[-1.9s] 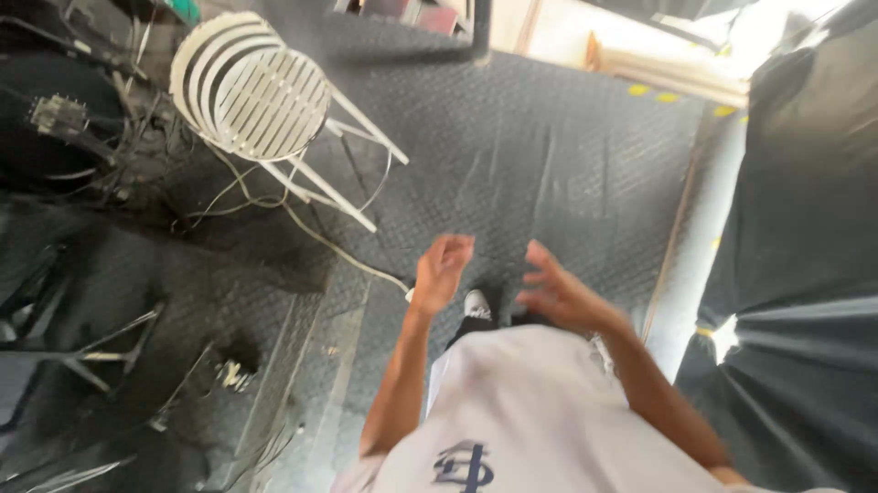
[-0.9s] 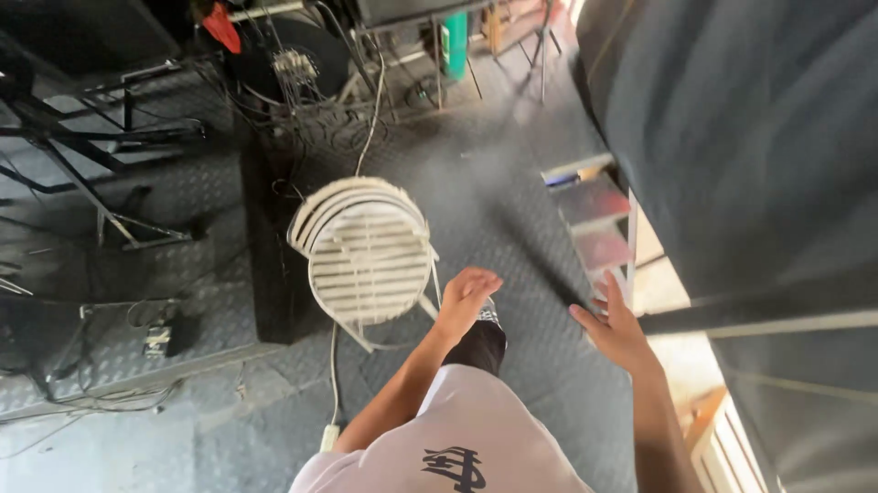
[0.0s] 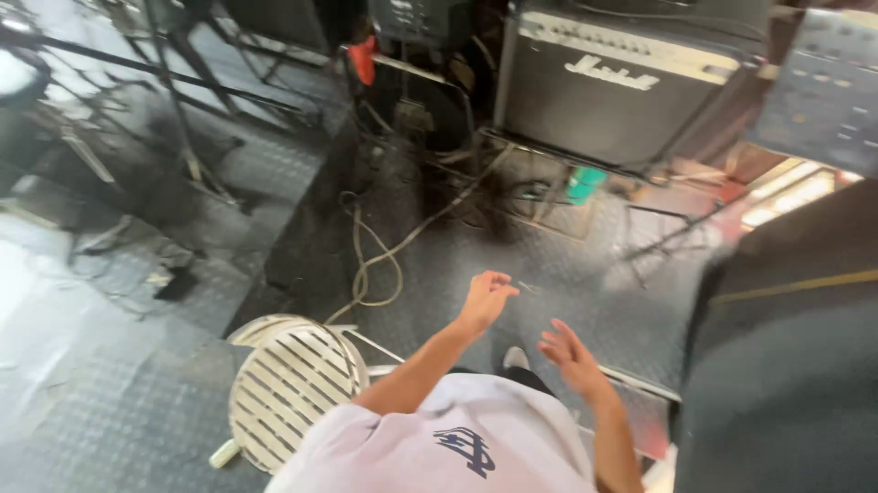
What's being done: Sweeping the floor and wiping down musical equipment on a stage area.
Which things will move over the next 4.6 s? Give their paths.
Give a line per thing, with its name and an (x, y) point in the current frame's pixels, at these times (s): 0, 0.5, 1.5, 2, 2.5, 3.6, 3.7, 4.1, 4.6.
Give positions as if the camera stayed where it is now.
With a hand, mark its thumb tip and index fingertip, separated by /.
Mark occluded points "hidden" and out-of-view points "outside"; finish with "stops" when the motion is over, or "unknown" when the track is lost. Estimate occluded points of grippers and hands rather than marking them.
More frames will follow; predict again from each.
red cloth: (362, 59) (362, 59) (362, 59) (362, 59) (276, 18) (317, 351) (321, 371) outside outside
left hand: (514, 287)/(508, 276) (423, 194)/(421, 189) (349, 83)/(345, 80) (338, 60)/(333, 60) (288, 124)/(284, 126) (317, 337)/(311, 351) (320, 365)/(308, 383) outside outside
right hand: (556, 345)/(559, 321) (490, 178)/(487, 169) (358, 75)/(359, 77) (358, 54)/(361, 62) (286, 49)/(291, 50) (313, 332)/(314, 348) (305, 353)/(308, 365) (339, 467)/(348, 471) outside

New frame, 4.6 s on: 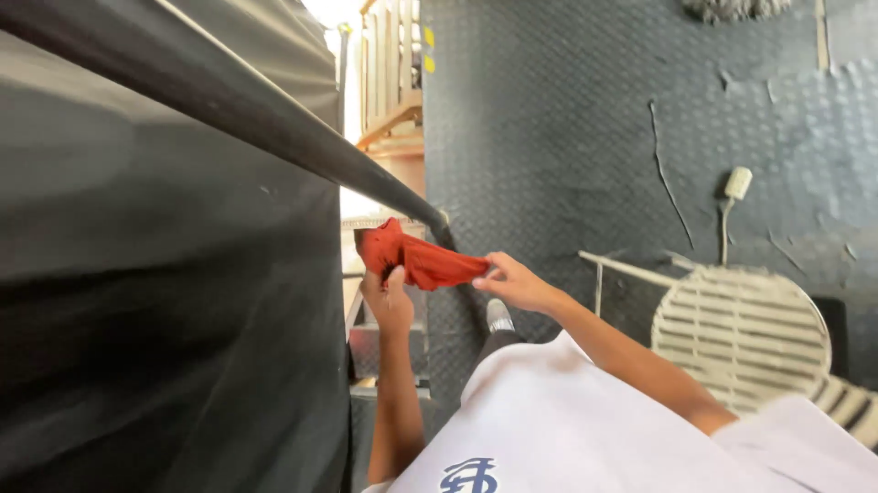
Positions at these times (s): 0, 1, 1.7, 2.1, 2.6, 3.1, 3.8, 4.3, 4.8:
red cloth: (416, 257) outside outside outside outside outside outside outside hidden
left hand: (403, 262)/(400, 248) outside outside outside outside outside outside outside outside
right hand: (480, 279)/(483, 262) outside outside outside outside outside unknown

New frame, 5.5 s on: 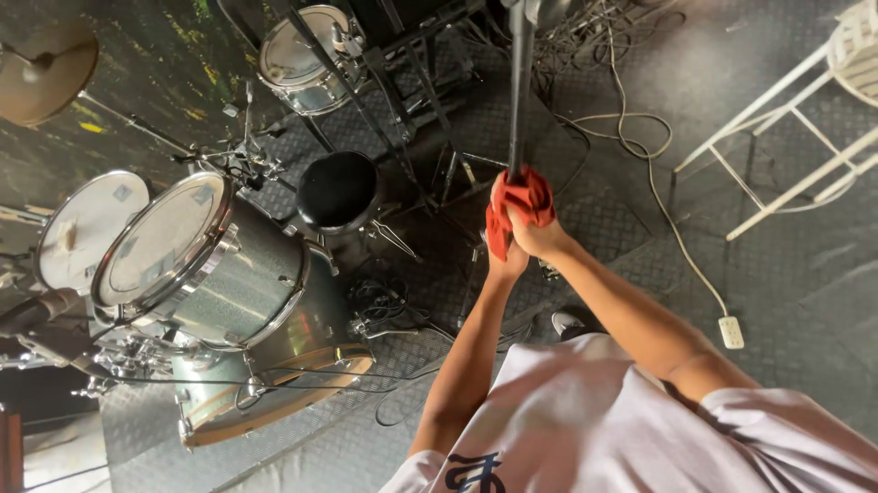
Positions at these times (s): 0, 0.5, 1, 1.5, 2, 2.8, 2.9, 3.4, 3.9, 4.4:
red cloth: (520, 205) (573, 137) (555, 193) (591, 119) (648, 62) (478, 22) (515, 20) (490, 118) (481, 191) (498, 182)
left hand: (525, 219)/(517, 196) (538, 239)/(533, 243) (551, 187)/(498, 133) (572, 102)/(574, 106) (542, 148)/(543, 141) (510, 149)/(517, 148) (512, 142)/(510, 148) (503, 161)/(494, 153) (498, 230)/(470, 205) (496, 215)/(458, 199)
right hand: (499, 196)/(499, 198) (564, 109)/(545, 113) (536, 203)/(529, 185) (582, 105)/(549, 88) (641, 97)/(644, 53) (482, 32)/(438, 39) (506, 24)/(462, 24) (485, 137)/(466, 126) (470, 188)/(468, 196) (509, 191)/(500, 183)

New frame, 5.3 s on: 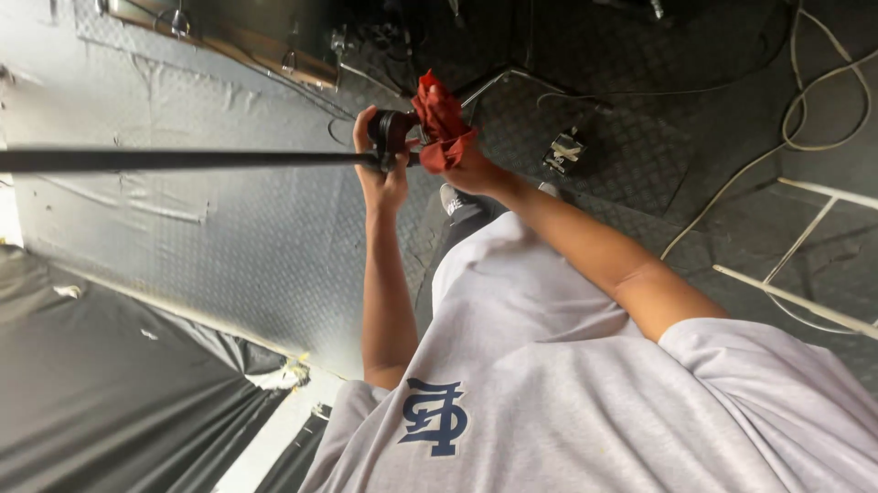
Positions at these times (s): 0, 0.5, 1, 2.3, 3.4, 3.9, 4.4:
red cloth: (440, 123) (428, 134) (433, 112) (478, 86) (500, 125) (532, 137) (565, 150)
left hand: (402, 140)/(372, 105) (365, 201)/(332, 168) (360, 184)/(326, 154) (457, 62)/(461, 88) (462, 40)/(459, 58) (448, 32)/(459, 53) (450, 21)/(459, 44)
right hand: (428, 156)/(429, 106) (407, 154)/(404, 151) (423, 121)/(429, 109) (484, 79)/(484, 83) (512, 133)/(513, 133) unknown

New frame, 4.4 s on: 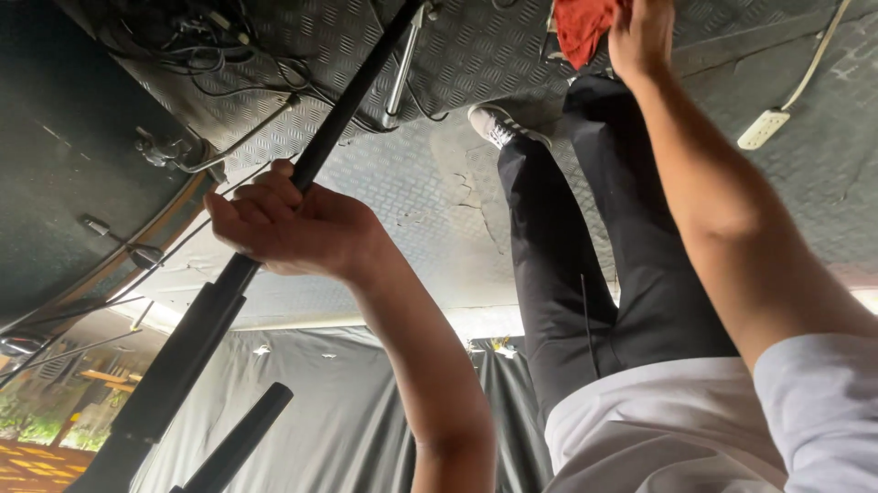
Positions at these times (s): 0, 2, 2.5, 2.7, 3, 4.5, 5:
red cloth: (583, 27) (748, 30) (644, 90) (593, 165) (538, 242) outside outside
left hand: (210, 208)/(266, 226) (596, 59)/(481, 56) (616, 115)/(592, 86) (600, 145)/(598, 142) (512, 234)/(516, 238) outside outside
right hand: (631, 4)/outside outside (660, 117)/(649, 110) (619, 162)/(615, 158) (548, 294)/(559, 258) outside unknown

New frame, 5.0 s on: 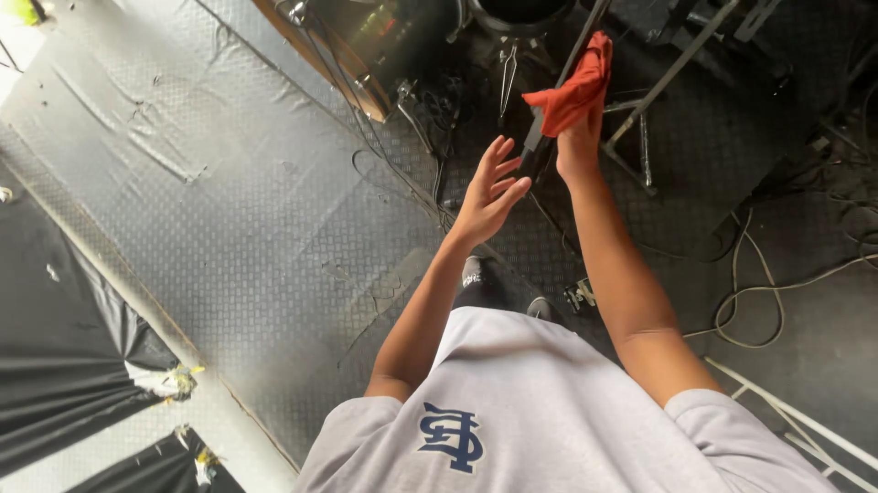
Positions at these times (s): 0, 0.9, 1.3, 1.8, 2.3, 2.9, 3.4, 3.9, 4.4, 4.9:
red cloth: (576, 90) (563, 88) (571, 85) (648, 230) (706, 362) (641, 372) (712, 372) outside outside outside
left hand: (525, 183)/(503, 135) (538, 136)/(540, 77) (529, 123)/(520, 64) (637, 247)/(644, 213) (680, 344)/(686, 341) (602, 359)/(603, 355) (665, 342)/(659, 353) outside (865, 322)/(864, 320) (875, 239)/(869, 232)
right hand: (573, 98)/(596, 59) (569, 82)/(558, 85) (566, 88)/(574, 72) (629, 243)/(724, 217) (720, 371)/(743, 352) (672, 389)/(686, 359) (747, 400)/(763, 362) outside outside outside

